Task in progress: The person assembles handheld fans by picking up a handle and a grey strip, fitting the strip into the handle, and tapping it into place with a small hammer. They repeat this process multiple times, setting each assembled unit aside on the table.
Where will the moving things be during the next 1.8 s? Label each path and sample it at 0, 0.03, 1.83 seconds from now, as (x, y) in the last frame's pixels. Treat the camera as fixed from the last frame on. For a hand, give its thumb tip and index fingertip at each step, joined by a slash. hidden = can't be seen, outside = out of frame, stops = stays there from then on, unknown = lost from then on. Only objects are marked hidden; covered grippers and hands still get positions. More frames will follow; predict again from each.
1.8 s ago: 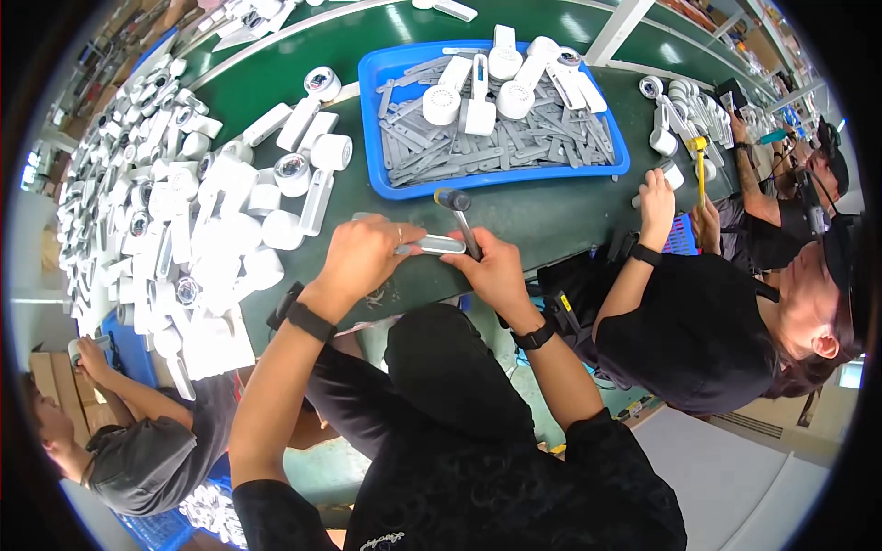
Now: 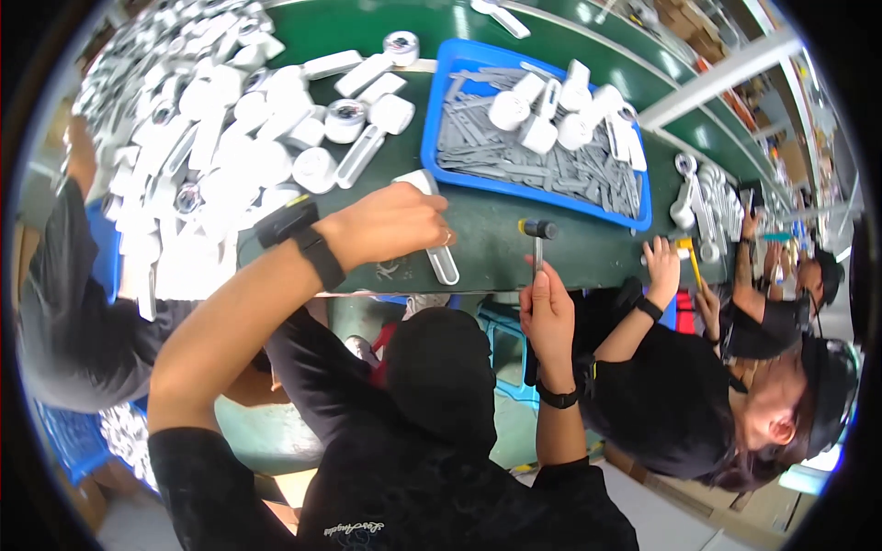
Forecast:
white handheld fan body: (431, 227) (429, 226) (402, 217)
small hammer with metal shaft: (537, 266) (537, 263) (431, 236)
left hand: (417, 239)/(437, 235) (415, 238)/(434, 235) (375, 261)/(386, 232)
right hand: (535, 273)/(524, 256) (534, 273)/(521, 256) (443, 251)/(439, 220)

